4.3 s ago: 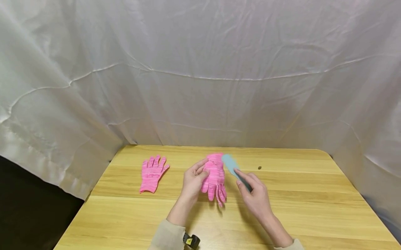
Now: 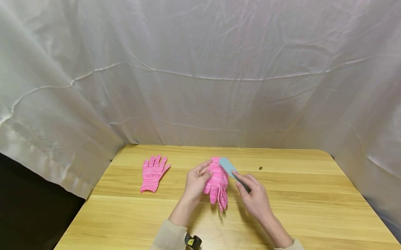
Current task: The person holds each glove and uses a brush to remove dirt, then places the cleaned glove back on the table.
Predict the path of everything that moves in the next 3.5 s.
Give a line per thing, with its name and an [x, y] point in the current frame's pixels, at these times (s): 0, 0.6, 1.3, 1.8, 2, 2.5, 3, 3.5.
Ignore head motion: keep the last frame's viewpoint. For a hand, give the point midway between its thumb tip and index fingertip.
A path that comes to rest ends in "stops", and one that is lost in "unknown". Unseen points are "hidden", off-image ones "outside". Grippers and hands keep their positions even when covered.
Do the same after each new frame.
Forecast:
pink knit glove: [218, 181] [218, 180] [218, 181] [219, 180] [219, 180] [217, 179] [215, 176] [206, 167]
light blue brush with dark handle: [234, 174] [234, 174] [235, 175] [232, 173] [232, 173] [231, 174] [234, 174] [252, 170]
left hand: [213, 167] [213, 166] [213, 167] [213, 167] [214, 167] [212, 167] [209, 164] [200, 159]
right hand: [236, 178] [236, 178] [237, 178] [235, 178] [234, 178] [234, 180] [236, 178] [255, 174]

